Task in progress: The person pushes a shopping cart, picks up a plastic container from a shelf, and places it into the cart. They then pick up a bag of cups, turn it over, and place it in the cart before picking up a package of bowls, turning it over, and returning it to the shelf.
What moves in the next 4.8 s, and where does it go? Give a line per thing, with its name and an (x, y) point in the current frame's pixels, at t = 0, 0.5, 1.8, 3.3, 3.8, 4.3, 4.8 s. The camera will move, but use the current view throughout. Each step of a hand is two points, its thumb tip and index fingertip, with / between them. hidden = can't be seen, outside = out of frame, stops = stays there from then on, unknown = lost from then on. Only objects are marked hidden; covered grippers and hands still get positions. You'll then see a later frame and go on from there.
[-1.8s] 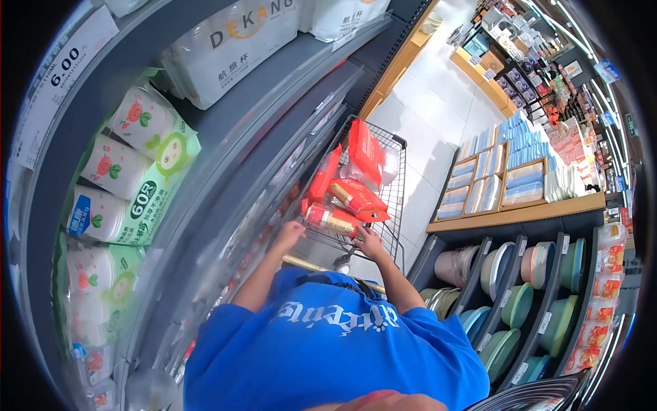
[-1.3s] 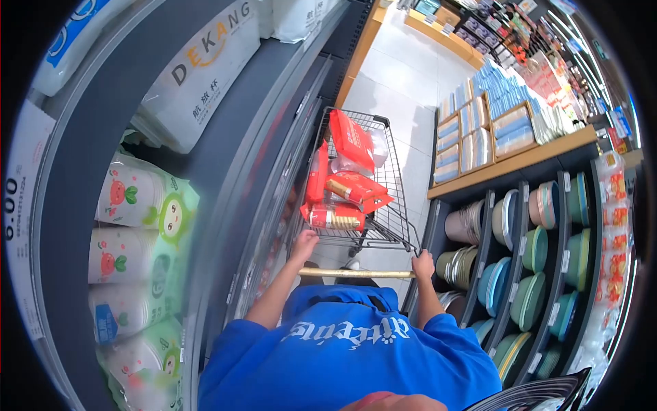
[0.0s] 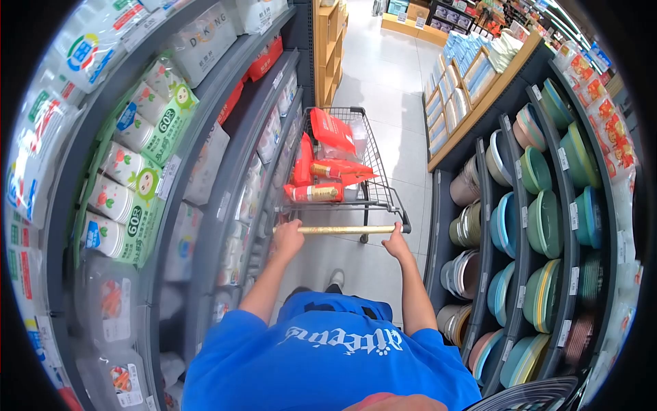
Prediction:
wire shopping cart: (341, 175) (316, 207) (286, 318) (247, 378) (238, 393) (222, 407) outside
left hand: (299, 229)/(300, 223) (283, 261)/(281, 257) (260, 330)/(255, 330) (243, 369)/(247, 364) (237, 364)/(238, 361) (183, 396)/(183, 389) outside
right hand: (384, 240)/(399, 220) (374, 272)/(386, 262) (330, 371)/(339, 366) (317, 408)/(325, 406) (301, 409)/(312, 408) outside (282, 404)/(284, 396)

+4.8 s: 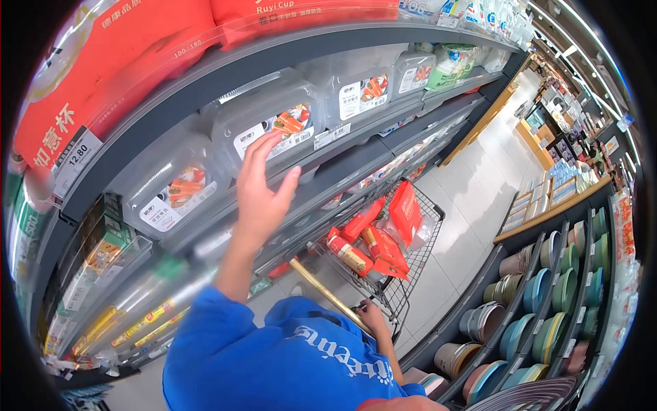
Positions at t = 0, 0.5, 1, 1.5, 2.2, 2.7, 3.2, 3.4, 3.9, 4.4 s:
wire shopping cart: (375, 247) (433, 305) stops
clear plastic food container pack: (357, 90) (357, 90) (362, 76) (365, 75) (449, 244) (457, 268) (452, 264) (452, 263) (448, 265) (420, 244)
left hand: (293, 169)/(281, 134) (365, 99)/(324, 63) (359, 68)/(335, 55) (364, 73)/(340, 46) (407, 258)/(395, 203) (408, 258)/(409, 222) (404, 251)/(406, 221) (401, 251)/(406, 222) (400, 247)/(402, 221) (406, 257)/(435, 278)
right hand: (357, 310)/(363, 304) (376, 308)/(382, 302) (435, 131)/(455, 110) (419, 38)/(411, 34) (472, 291)/(492, 271) (483, 323)/(487, 289) (477, 318)/(481, 284) (477, 318)/(482, 284) (471, 320)/(482, 284) (408, 311)/(458, 272)

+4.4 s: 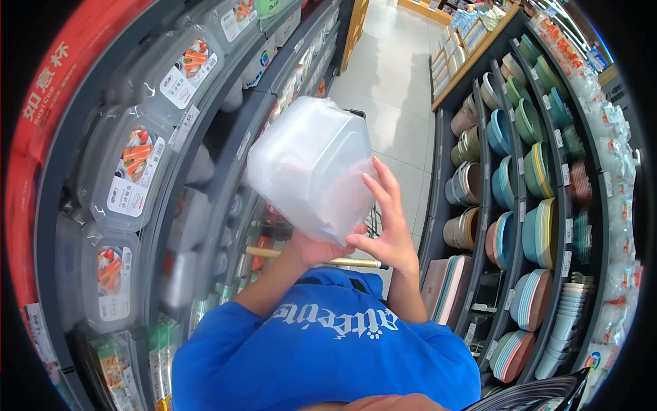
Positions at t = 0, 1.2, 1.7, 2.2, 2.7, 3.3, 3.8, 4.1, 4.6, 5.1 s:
wire shopping cart: (354, 221) (354, 221) (318, 191) (297, 179) (300, 163) (333, 111) (371, 80) (369, 68) (360, 45) (354, 33)
clear plastic food container pack: (311, 170) (356, 192) (362, 206) (381, 128) stops
left hand: (313, 188)/(357, 189) (308, 206)/(294, 187) (304, 247)/(299, 247) (307, 244)/(301, 240) (280, 222)/(276, 220) (297, 174)/(291, 174) (298, 136)/(298, 140) (304, 120)/(303, 126) (316, 97)/(316, 103) (329, 82)/(328, 85)
right hand: (343, 241)/(366, 173) (372, 195)/(384, 189) (366, 202)/(392, 207) (373, 218)/(383, 211) (388, 236)/(389, 238) (394, 192)/(395, 196) (401, 169)/(404, 172) (404, 156)/(406, 159) (409, 127)/(411, 132) (413, 99)/(417, 105)

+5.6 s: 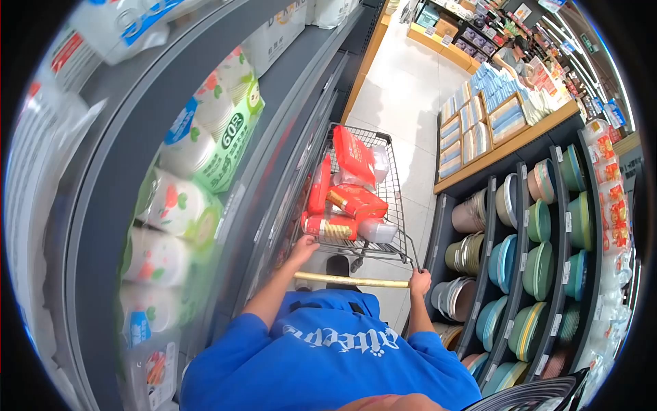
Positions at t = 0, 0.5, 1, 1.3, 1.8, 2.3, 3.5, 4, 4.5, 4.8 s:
wire shopping cart: (356, 203) (366, 183) (366, 161) (368, 160) (366, 159) (364, 166) (355, 136) stops
white DEKANG bag of cups: (334, 11) (334, 11) (334, 11) (334, 11) (334, 11) (316, 19) (379, 119) (387, 109) (374, 114) (376, 114)
left hand: (318, 244)/(314, 239) (329, 222)/(323, 217) (332, 194)/(326, 193) (336, 197)/(329, 194) (324, 169)/(319, 167) (301, 32)/(277, 27) (348, 110)/(345, 108) (346, 126)/(337, 116) (332, 112)/(333, 115) (329, 113)/(330, 117)
right hand: (416, 269)/(420, 272) (417, 245)/(419, 248) (412, 217)/(414, 219) (415, 218)/(417, 218) (408, 219)/(415, 212) (411, 221)/(416, 217) (425, 162)/(421, 154) (435, 159)/(425, 152) (417, 155)/(404, 153) (421, 153)/(409, 151)

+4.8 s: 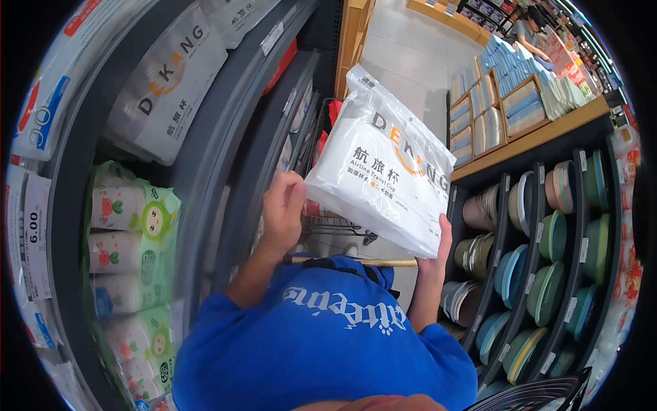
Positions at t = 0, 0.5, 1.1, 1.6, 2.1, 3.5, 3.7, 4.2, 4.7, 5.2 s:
wire shopping cart: (337, 231) (337, 231) (337, 231) (337, 231) (337, 231) (372, 177) (374, 177) (383, 179) (376, 203) (346, 249)
white DEKANG bag of cups: (381, 166) (410, 154) (414, 152) (414, 151) (418, 151) (370, 148) stops
left hand: (301, 185)/(304, 190) (293, 170)/(301, 178) (295, 173)/(304, 182) (301, 173)/(300, 186) (304, 175)/(303, 188) (324, 226)/(321, 226) (326, 226)/(322, 227) (330, 229)/(326, 230) (344, 256)/(336, 255) (310, 297)/(310, 288)
right hand: (443, 215)/(425, 201) (454, 232)/(453, 205) (455, 236)/(456, 206) (454, 235)/(455, 204) (459, 234)/(461, 203) (424, 220)/(435, 217) (430, 241)/(436, 238) (430, 243)/(431, 233) (432, 252)/(439, 243) (393, 296)/(410, 279)

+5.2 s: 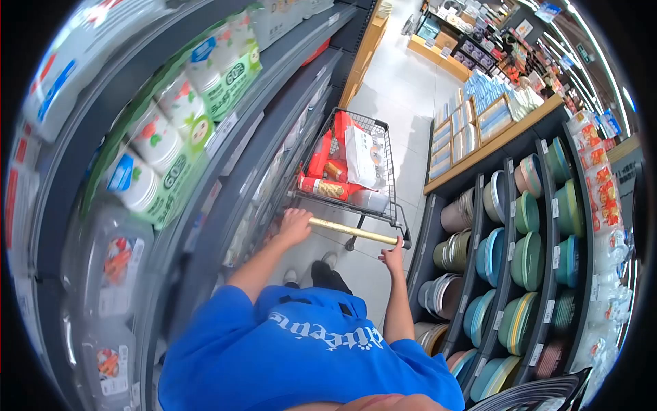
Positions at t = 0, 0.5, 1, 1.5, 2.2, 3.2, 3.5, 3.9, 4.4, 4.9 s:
wire shopping cart: (349, 177) (342, 229) (324, 282) (296, 329) (291, 331) (284, 363) (285, 359) (291, 342) (313, 321) (337, 302)
left hand: (309, 227)/(310, 216) (285, 283)/(284, 270) (321, 359)/(325, 354) (297, 390)/(302, 386) (252, 404)/(261, 403) (258, 389)/(260, 394) (252, 385)/(251, 385) (248, 374)/(246, 377) (264, 357)/(260, 362) (284, 335)/(280, 339)
right hand: (383, 251)/(398, 235) (359, 305)/(366, 284) (353, 359)/(355, 352) (335, 375)/(336, 372) (306, 401)/(310, 397) outside outside (337, 399)/(342, 397) (357, 381)/(358, 380) (373, 362)/(378, 362)

